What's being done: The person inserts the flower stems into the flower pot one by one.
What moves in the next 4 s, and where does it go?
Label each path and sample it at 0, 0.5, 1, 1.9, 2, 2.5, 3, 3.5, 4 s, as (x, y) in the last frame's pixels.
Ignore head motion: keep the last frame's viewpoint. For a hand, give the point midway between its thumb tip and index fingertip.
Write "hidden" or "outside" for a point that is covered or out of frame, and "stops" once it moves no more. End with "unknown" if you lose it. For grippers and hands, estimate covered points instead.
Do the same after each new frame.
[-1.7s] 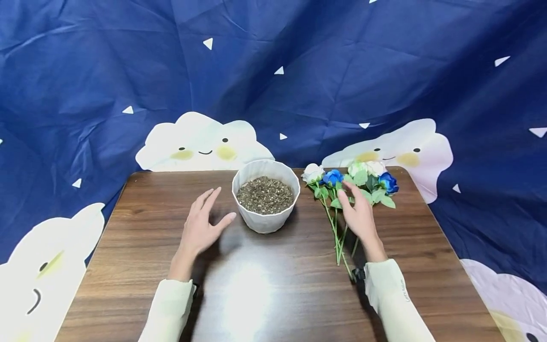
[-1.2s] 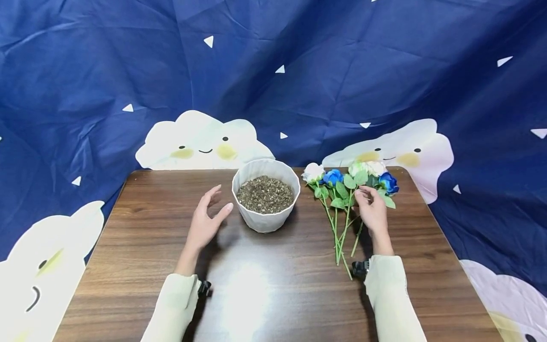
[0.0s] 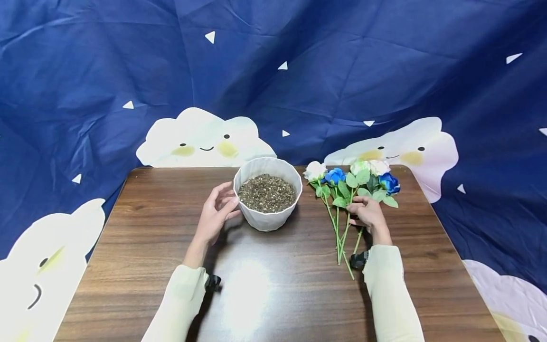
pale green rose with leafy stem: (352, 198) (354, 195) (356, 189) (358, 182) (357, 180) (352, 178) (349, 173) (345, 165) (342, 159)
right hand: (356, 203) (359, 200) (362, 191) (366, 180) (365, 179) (367, 176) (367, 170) (368, 161) (366, 152)

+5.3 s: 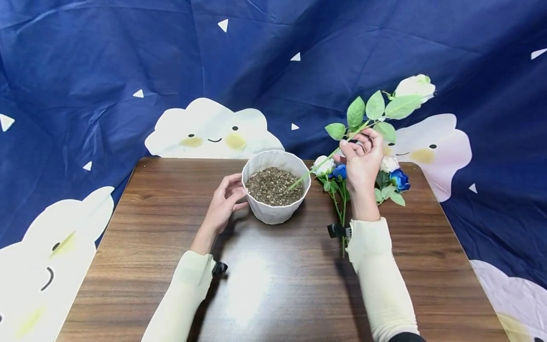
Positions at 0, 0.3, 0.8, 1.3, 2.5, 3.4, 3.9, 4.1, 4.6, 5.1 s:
pale green rose with leafy stem: (355, 134) (348, 132) (339, 130) (330, 129) (303, 123) (283, 125) (278, 126) (276, 126) (271, 128) (272, 130)
right hand: (357, 136) (350, 134) (341, 130) (334, 128) (307, 123) (290, 126) (285, 129) (283, 129) (278, 132) (279, 135)

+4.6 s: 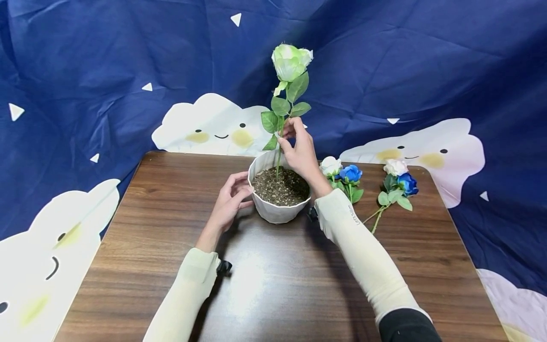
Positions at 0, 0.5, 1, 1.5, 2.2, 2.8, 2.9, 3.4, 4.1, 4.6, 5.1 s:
pale green rose with leafy stem: (280, 127) (281, 129) (277, 131) (278, 130) (265, 127) stops
right hand: (288, 132) (288, 134) (284, 138) (283, 140) (301, 142) (324, 143) (327, 144) (339, 149) (356, 161) (365, 176) (365, 192)

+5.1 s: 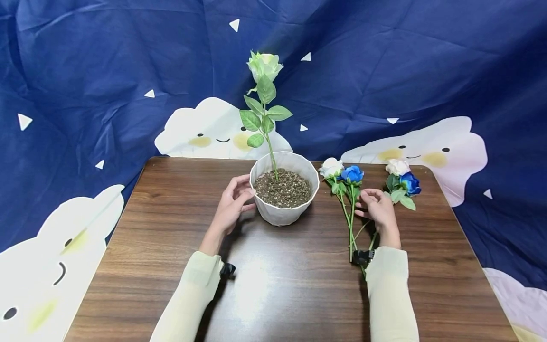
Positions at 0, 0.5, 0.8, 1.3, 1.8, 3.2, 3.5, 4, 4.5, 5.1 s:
bright blue rose with stem: (353, 198) (353, 198) (352, 199) (352, 198) (353, 196) (368, 174) (371, 172) (370, 165) (371, 148) (361, 133)
right hand: (367, 192) (360, 201) (358, 204) (360, 201) (357, 199) (374, 174) (374, 170) (376, 162) (375, 149) (365, 136)

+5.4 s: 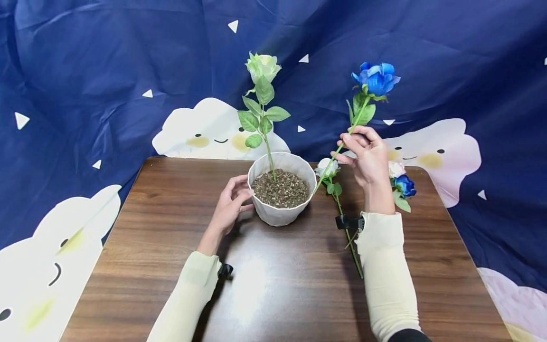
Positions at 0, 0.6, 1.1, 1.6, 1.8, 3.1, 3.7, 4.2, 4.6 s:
bright blue rose with stem: (351, 128) (335, 127) (324, 130) (311, 133) (307, 135) (298, 140) (294, 142) (296, 141) (298, 139)
right hand: (354, 133) (336, 133) (324, 135) (313, 138) (309, 140) (300, 148) (299, 151) (301, 149) (312, 148)

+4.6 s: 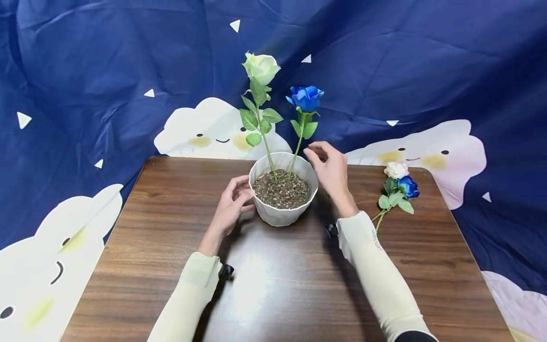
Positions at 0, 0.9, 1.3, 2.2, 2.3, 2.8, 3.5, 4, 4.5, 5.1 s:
white rose with long stem: (334, 187) (334, 187) (334, 187) (341, 205) (340, 204) (343, 196) (347, 183) (352, 176) (357, 165) (355, 148)
right hand: (313, 148) (347, 175) (348, 190) (344, 203) (344, 202) (348, 189) (356, 176) (362, 169) (368, 158) (367, 140)

